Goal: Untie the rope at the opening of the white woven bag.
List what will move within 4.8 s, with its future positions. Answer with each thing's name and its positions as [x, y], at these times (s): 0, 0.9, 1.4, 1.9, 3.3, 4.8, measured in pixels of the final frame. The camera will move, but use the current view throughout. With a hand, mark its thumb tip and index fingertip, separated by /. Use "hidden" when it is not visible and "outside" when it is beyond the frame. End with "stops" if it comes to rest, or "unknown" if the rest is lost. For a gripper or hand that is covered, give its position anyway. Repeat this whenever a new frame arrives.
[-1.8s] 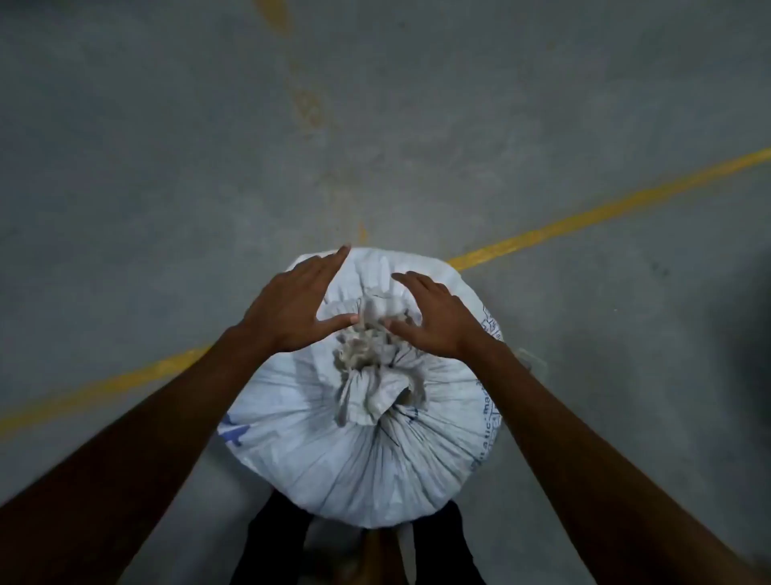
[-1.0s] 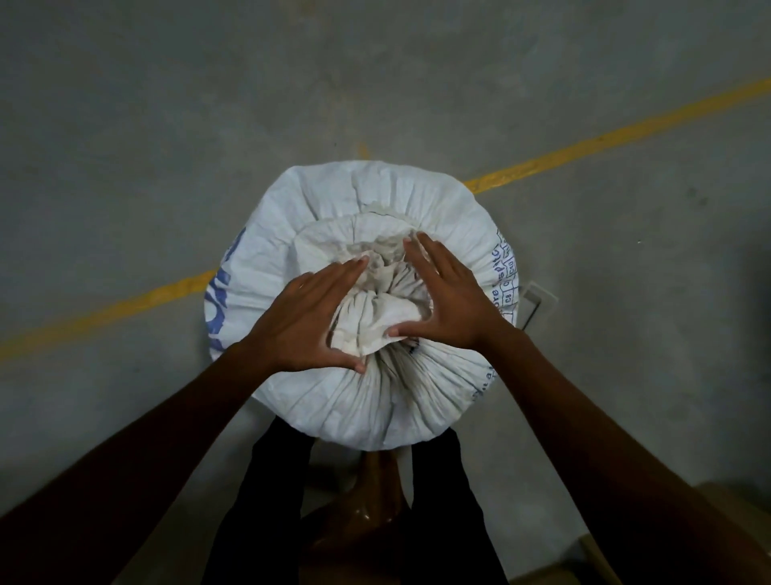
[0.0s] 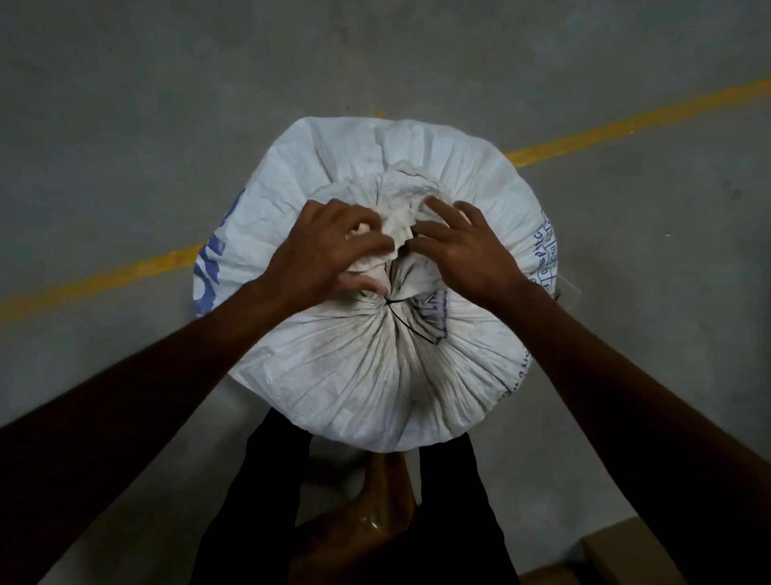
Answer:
white woven bag: [377, 286] [372, 276] [370, 273] [370, 273] [393, 275] [313, 243]
thin black rope tie: [395, 310] [396, 309] [391, 306] [387, 308] [421, 294] [639, 304]
left hand: [388, 285]/[383, 240] [383, 304]/[382, 295] [380, 301]/[377, 297] [367, 302]/[368, 299] [393, 289]/[384, 284] [605, 298]/[582, 294]
right hand: [447, 246]/[415, 242] [424, 293]/[407, 297] [391, 305]/[389, 298] [390, 310]/[389, 304] [452, 292]/[448, 289] [690, 308]/[694, 308]

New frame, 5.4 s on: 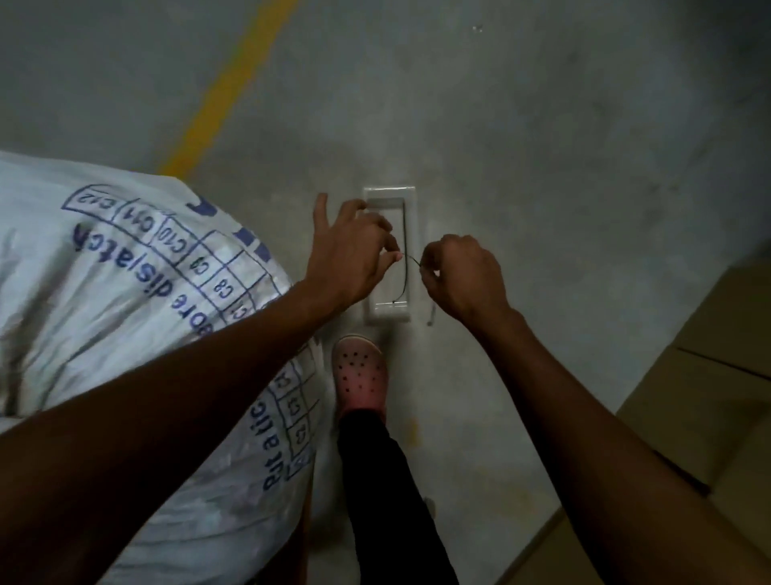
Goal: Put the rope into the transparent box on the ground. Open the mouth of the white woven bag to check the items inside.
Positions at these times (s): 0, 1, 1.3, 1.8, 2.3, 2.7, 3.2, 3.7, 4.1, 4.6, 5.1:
white woven bag: [120, 350] [120, 350] [120, 350] [120, 350] [120, 350] outside outside outside outside outside outside
thin black rope tie: [416, 262] [395, 245] [391, 247] [391, 247] hidden hidden hidden hidden hidden hidden hidden
left hand: [398, 254]/[391, 254] [388, 242]/[386, 229] [382, 256]/[375, 219] [245, 139]/outside outside outside outside outside outside outside outside
right hand: [426, 262]/[426, 263] [409, 254]/[408, 241] [408, 258]/[420, 228] [308, 137]/outside outside outside outside outside outside outside outside

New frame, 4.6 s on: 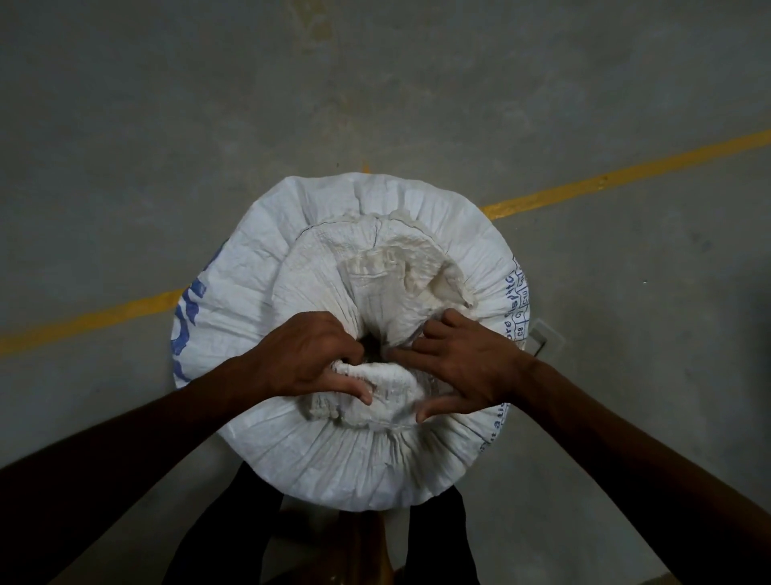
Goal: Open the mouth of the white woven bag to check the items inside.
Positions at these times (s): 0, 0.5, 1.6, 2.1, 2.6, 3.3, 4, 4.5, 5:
white woven bag: [353, 343] [349, 346] [361, 348] [360, 347] [363, 350] [389, 338] [386, 328] [356, 331] [353, 339]
left hand: [375, 394]/[343, 370] [347, 411]/[328, 385] [325, 444]/[285, 404] [325, 454]/[305, 432] [334, 435]/[337, 417] [346, 342]/[336, 271] [334, 343]/[312, 277] [339, 435]/[320, 409] [326, 457]/[302, 450]
right hand: [412, 410]/[397, 346] [407, 424]/[399, 369] [447, 463]/[470, 416] [405, 460]/[413, 418] [422, 471]/[411, 424] [430, 351]/[452, 280] [440, 327]/[461, 269] [412, 451]/[419, 414] [418, 490]/[417, 449]

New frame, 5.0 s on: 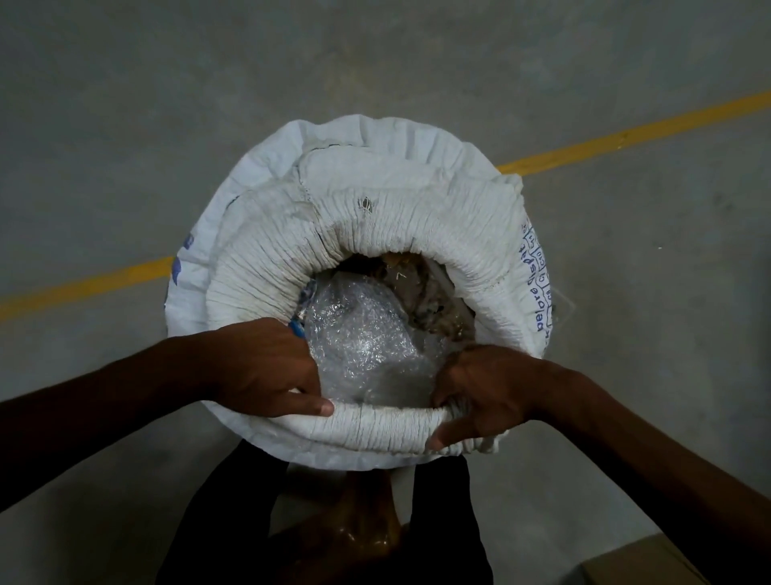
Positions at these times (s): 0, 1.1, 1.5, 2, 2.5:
white woven bag: [360, 293] [359, 276] [355, 269] [354, 270] [350, 280]
left hand: [334, 410]/[309, 405] [345, 256]/[326, 155] [334, 224]/[301, 120] [343, 228]/[322, 136] [339, 276]/[336, 169]
right hand: [429, 444]/[427, 406] [423, 253]/[437, 178] [428, 234]/[438, 143] [411, 218]/[428, 128] [402, 247]/[417, 151]

